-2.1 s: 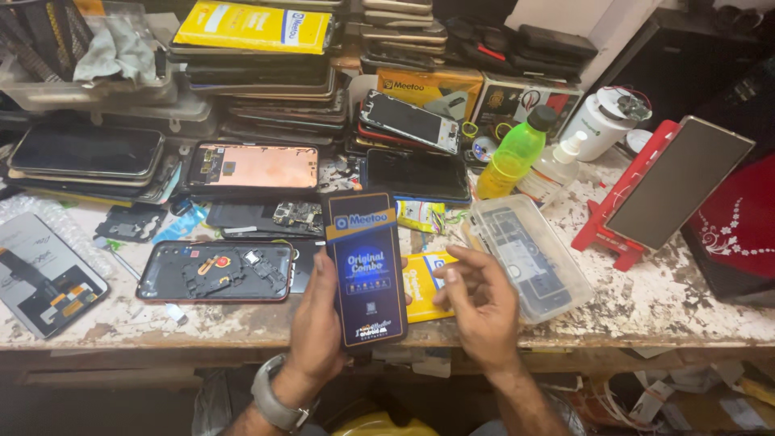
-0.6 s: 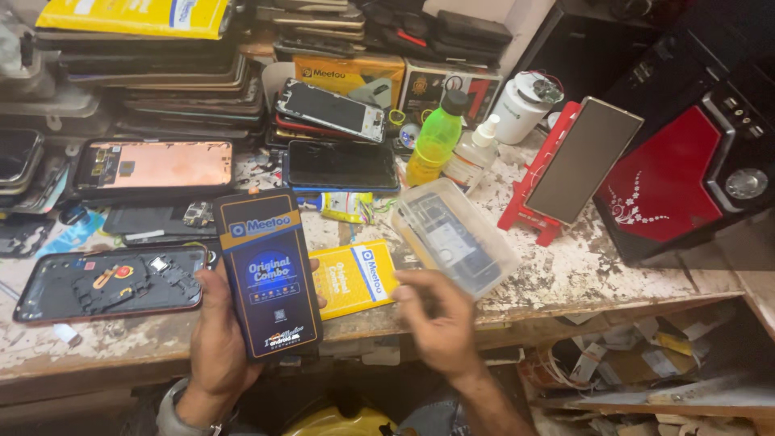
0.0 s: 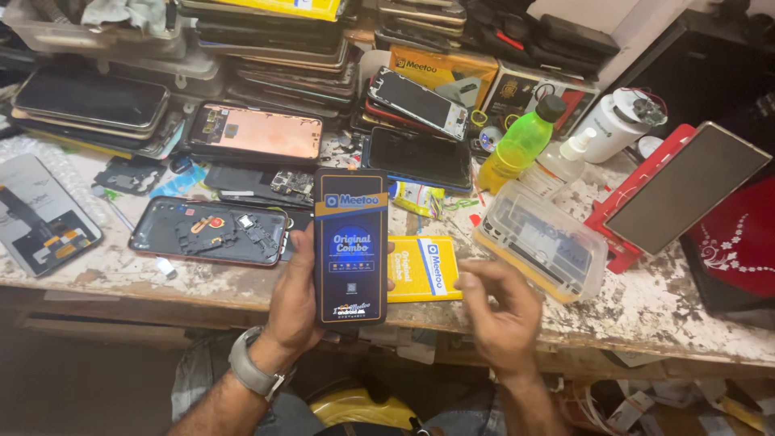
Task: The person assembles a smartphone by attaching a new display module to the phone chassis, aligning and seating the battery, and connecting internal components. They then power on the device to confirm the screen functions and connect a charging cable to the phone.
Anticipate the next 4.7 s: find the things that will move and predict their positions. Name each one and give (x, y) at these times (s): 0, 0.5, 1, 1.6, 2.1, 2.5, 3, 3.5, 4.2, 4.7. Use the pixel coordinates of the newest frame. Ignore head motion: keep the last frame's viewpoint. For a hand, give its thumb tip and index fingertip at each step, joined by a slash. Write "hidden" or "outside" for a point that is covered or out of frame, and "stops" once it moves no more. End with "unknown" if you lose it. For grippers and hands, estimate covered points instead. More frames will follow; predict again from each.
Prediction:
left hand: (294, 232)/(358, 216) (299, 230)/(360, 218) (299, 236)/(352, 215) (300, 231)/(350, 211) (300, 238)/(353, 219) stops
right hand: (471, 277)/(468, 265) (447, 283)/(446, 269) (446, 289)/(437, 281) (439, 288)/(435, 281) (437, 296)/(434, 288) (405, 356)/(394, 327) (394, 367)/(389, 326) (390, 375)/(384, 329) stops

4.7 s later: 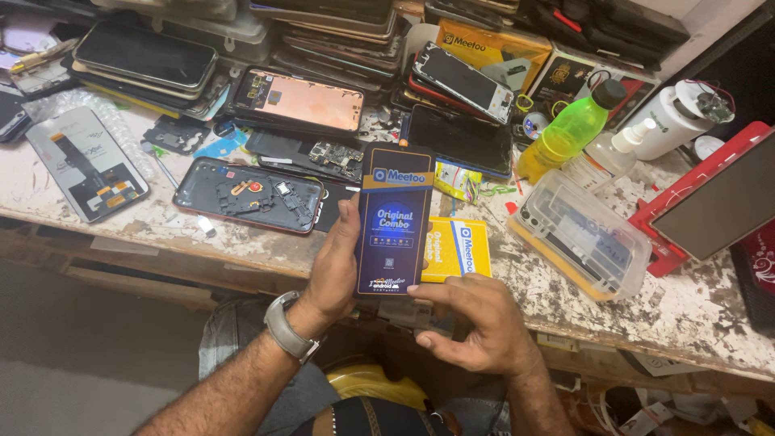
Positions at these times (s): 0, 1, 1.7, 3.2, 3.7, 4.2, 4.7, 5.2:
right hand: (422, 340)/(417, 292) (445, 328)/(436, 298) (449, 323)/(439, 297) (471, 306)/(462, 294) stops

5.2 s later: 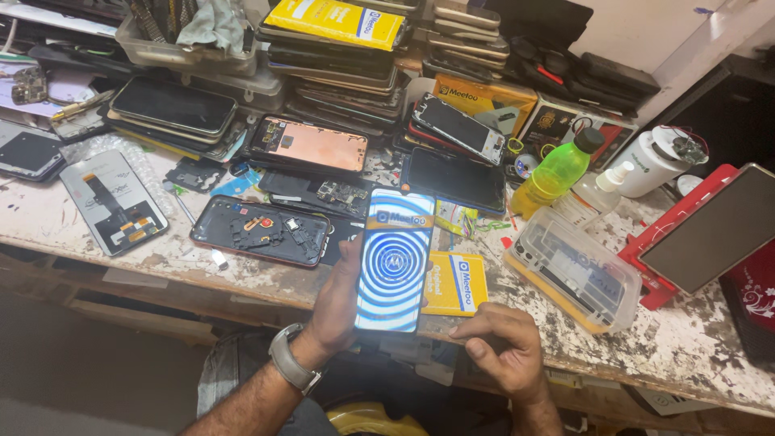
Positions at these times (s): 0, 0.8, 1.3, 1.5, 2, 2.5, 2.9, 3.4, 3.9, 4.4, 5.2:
left hand: (344, 240)/(403, 236) (343, 240)/(402, 232) (345, 241)/(401, 232) (346, 238)/(396, 227) (345, 239)/(400, 230) (341, 241)/(390, 226) stops

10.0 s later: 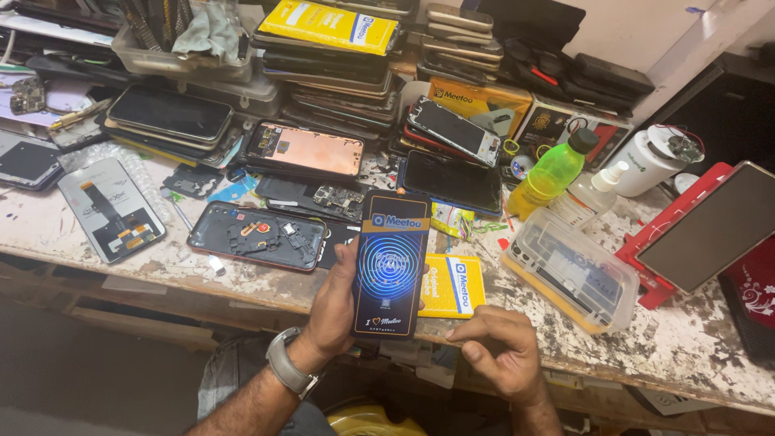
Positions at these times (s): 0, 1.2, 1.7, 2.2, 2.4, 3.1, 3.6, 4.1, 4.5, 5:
right hand: (464, 348)/(457, 336) (465, 348)/(457, 337) (465, 348)/(457, 337) (464, 349)/(456, 338) (464, 349)/(456, 337) (430, 359)/(432, 322) (405, 324)/(420, 252) (413, 353)/(429, 275) (412, 381)/(409, 306) (412, 395)/(405, 324)

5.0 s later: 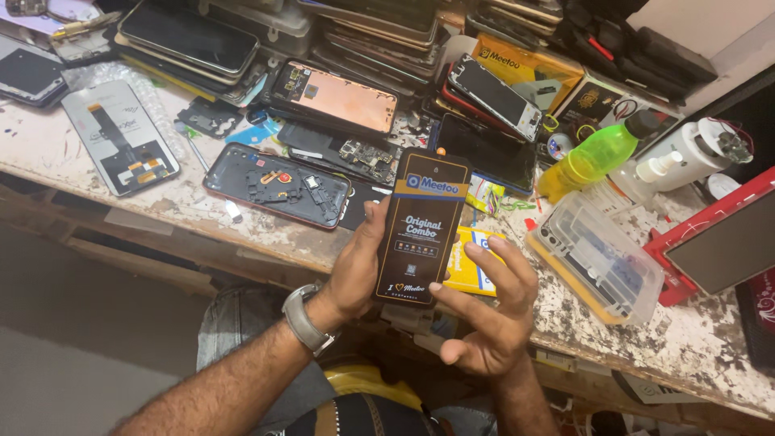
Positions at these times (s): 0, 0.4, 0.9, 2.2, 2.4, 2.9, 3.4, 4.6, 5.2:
right hand: (437, 360)/(435, 287) (419, 346)/(433, 273) (377, 347)/(397, 269) (395, 384)/(410, 320) (392, 378)/(410, 317) (396, 356)/(416, 295) (408, 352)/(425, 292) (401, 314)/(430, 257) (405, 270)/(449, 206)

